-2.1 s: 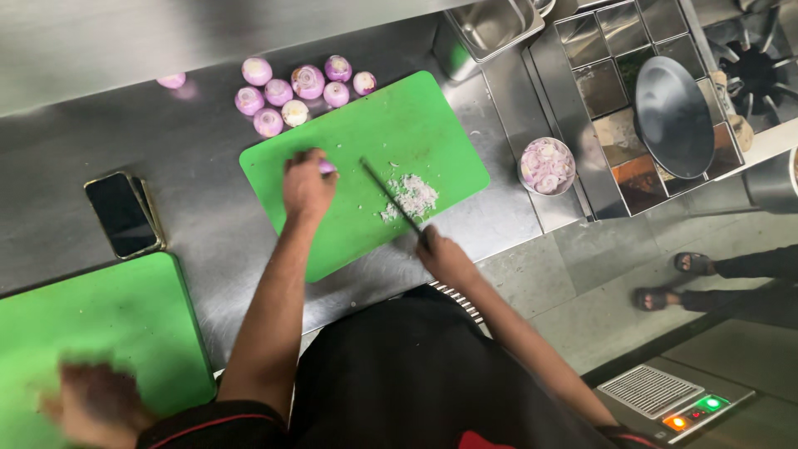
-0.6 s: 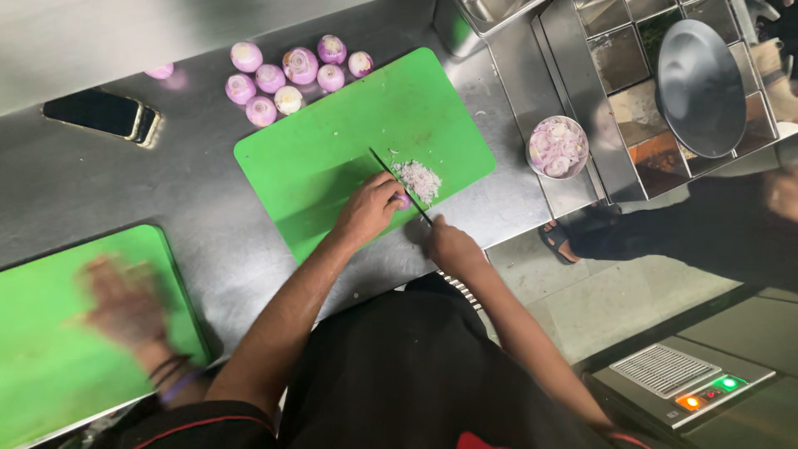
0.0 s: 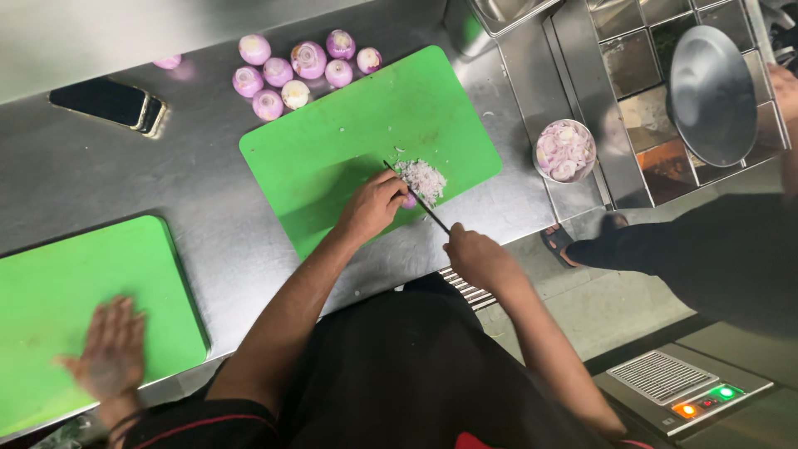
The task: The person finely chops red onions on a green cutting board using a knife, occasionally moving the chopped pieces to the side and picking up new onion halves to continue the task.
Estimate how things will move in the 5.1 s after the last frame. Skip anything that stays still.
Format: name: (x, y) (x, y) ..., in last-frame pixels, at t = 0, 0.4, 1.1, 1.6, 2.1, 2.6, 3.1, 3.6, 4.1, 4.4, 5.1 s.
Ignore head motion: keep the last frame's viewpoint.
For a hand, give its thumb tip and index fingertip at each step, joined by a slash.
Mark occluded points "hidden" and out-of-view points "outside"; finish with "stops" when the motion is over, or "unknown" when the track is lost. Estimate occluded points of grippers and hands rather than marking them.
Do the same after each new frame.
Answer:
black kitchen knife: (420, 201) (406, 190) (399, 183) (412, 195) (398, 188) (404, 195) (403, 194) (398, 189) (400, 191) (392, 185) (428, 179)
left hand: (403, 198)/(402, 193) (403, 197)/(402, 193) (401, 195)/(399, 191) (399, 195)/(396, 191) (398, 195)/(397, 191) (397, 196)/(397, 193) (395, 197)/(396, 195) (396, 196)/(395, 195) (391, 196)/(393, 196) (387, 196)/(390, 194) (401, 204)/(388, 190)
right hand: (450, 248)/(463, 243) (432, 236)/(440, 227) (420, 227)/(430, 223) (441, 243)/(454, 240) (423, 230)/(430, 226) (425, 239)/(435, 234) (425, 238)/(436, 236) (420, 239)/(431, 231) (422, 236)/(433, 233) (417, 231)/(427, 233) (451, 222)/(456, 219)

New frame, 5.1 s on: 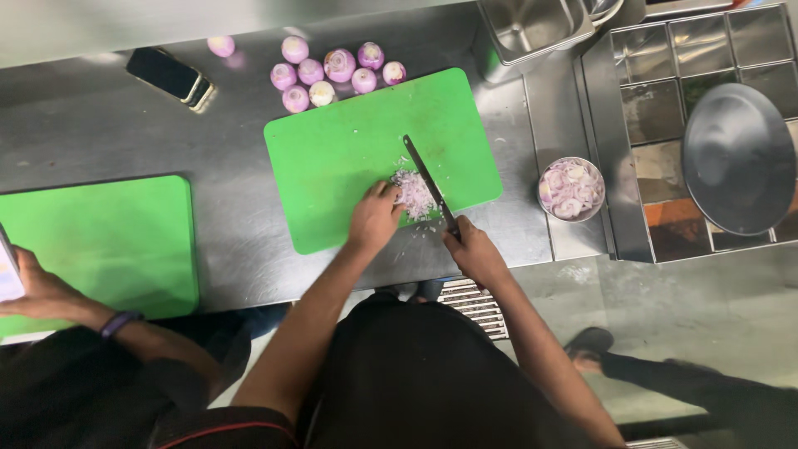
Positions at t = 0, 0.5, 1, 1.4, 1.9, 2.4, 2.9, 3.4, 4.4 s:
black kitchen knife: (431, 187) (412, 201) (412, 207) (409, 208) (404, 203) (405, 204) (401, 198) (363, 223) (411, 209)
peeled red onion: (295, 99) (295, 99) (295, 99) (295, 99) (295, 99) (295, 99) (295, 99) (300, 94) (370, 211)
left hand: (404, 206)/(394, 190) (403, 212)/(396, 201) (397, 213)/(393, 207) (396, 216)/(391, 207) (394, 217)/(391, 210) (395, 216)/(393, 210) (392, 213)/(391, 207) (319, 109)/(305, 85) (376, 228)/(378, 195)
right hand: (444, 233)/(453, 231) (444, 243)/(448, 225) (443, 256)/(455, 248) (430, 255)/(443, 237) (425, 248)/(436, 242) (424, 252)/(436, 239) (417, 242)/(429, 235) (387, 263)/(401, 254) (427, 249)/(443, 249)

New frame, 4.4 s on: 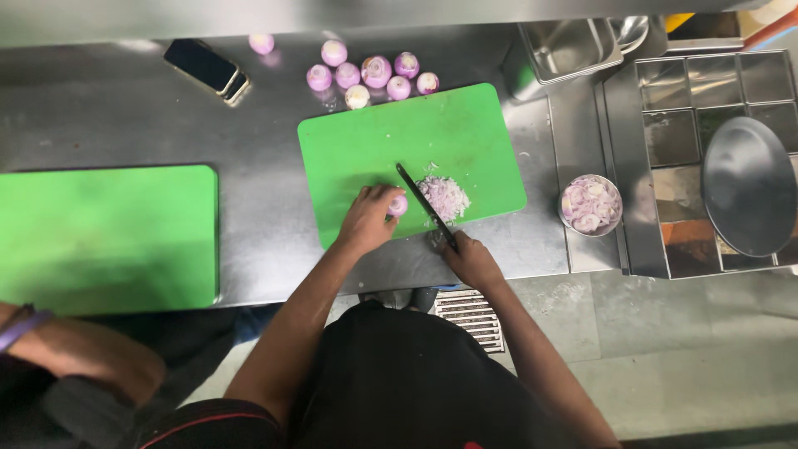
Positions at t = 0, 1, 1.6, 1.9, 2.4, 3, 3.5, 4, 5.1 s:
black kitchen knife: (428, 207) (428, 212) (433, 219) (427, 214) (418, 208) (419, 208) (415, 204) (414, 195) (432, 219)
peeled red onion: (395, 203) (404, 203) (405, 214) (407, 216) (408, 217) (411, 214) (412, 210) (411, 210) (406, 216)
left hand: (397, 221)/(401, 190) (404, 214)/(406, 190) (403, 216)/(409, 205) (405, 217)/(409, 205) (403, 216)/(405, 208) (406, 214)/(405, 206) (407, 209)/(405, 205) (404, 210)/(403, 204) (408, 224)/(408, 208)
right hand: (442, 246)/(456, 246) (445, 255)/(454, 253) (451, 260)/(462, 254) (449, 260)/(462, 253) (439, 252)/(450, 244) (439, 251)/(451, 242) (435, 244)/(444, 238) (437, 242)/(451, 236) (452, 262)/(464, 256)

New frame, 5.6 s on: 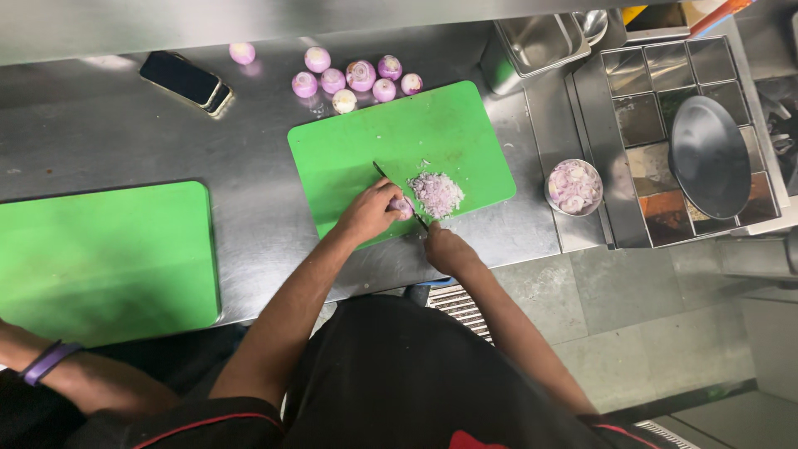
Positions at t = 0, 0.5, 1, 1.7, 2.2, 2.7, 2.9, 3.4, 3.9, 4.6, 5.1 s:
black kitchen knife: (405, 201) (414, 205) (419, 204) (416, 206) (408, 201) (419, 190) (425, 192) (414, 199) (418, 211) (410, 205) (420, 215)
left hand: (402, 217)/(398, 200) (400, 214)/(395, 200) (402, 225)/(395, 197) (402, 218)/(396, 200) (401, 214)/(395, 199) (400, 220)/(395, 184) (400, 220)/(396, 192) stops
right hand: (426, 238)/(435, 234) (442, 247)/(454, 241) (439, 244)/(452, 239) (441, 247)/(452, 240) (429, 240)/(438, 229) (439, 232)/(450, 225) (442, 232)/(453, 226) (433, 242)/(443, 233) (444, 252)/(453, 244) (443, 251)/(452, 245) (445, 259)/(455, 251)

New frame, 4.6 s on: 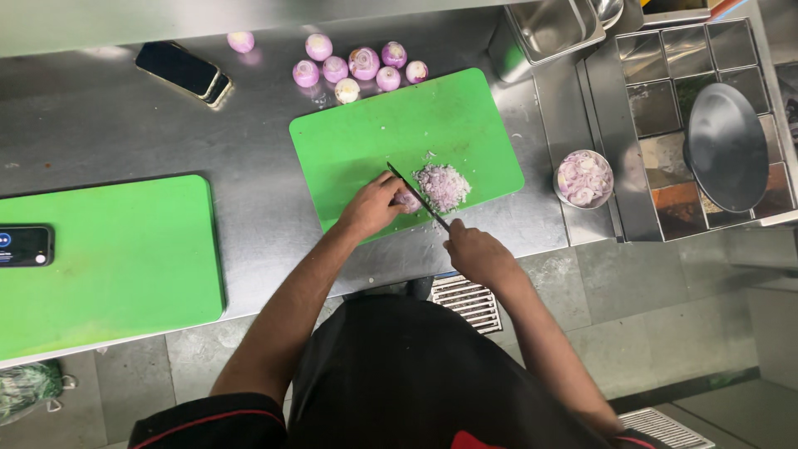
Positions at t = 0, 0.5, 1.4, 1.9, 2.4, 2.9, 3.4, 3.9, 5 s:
black kitchen knife: (420, 198) (430, 209) (447, 190) (436, 207) (439, 200) (439, 195) (441, 203) (432, 185) (440, 194)
peeled red onion: (408, 200) (412, 197) (429, 188) (412, 187) (409, 189) (424, 202) (428, 199) (429, 197) (434, 191)
left hand: (405, 211)/(402, 194) (408, 207)/(403, 191) (393, 186)/(401, 161) (409, 206)/(413, 181) (412, 203)/(411, 182) (425, 209)/(427, 191) (425, 201)/(430, 193) (427, 200)/(431, 191) (429, 193)/(431, 185)

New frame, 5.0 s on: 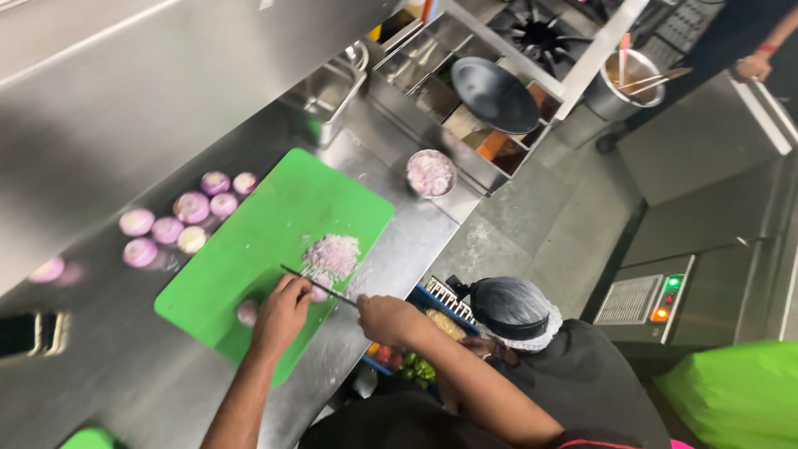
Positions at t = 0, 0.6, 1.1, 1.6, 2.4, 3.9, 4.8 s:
black kitchen knife: (324, 288) (312, 287) (298, 281) (288, 288) (292, 292) (317, 281) (314, 287)
peeled red onion: (315, 292) (312, 292) (300, 287) (296, 295) (295, 298) (316, 292) (319, 296)
left hand: (311, 297)/(308, 289) (306, 294)/(303, 287) (294, 288)/(292, 279) (297, 282)/(296, 278) (300, 281)/(298, 278) (311, 290)/(309, 287) (315, 297)/(315, 294)
right hand: (364, 316)/(369, 308) (357, 318)/(355, 306) (348, 324)/(347, 311) (340, 333)/(336, 311) (337, 327)/(336, 320) (358, 311)/(361, 298) (357, 311)/(357, 297)

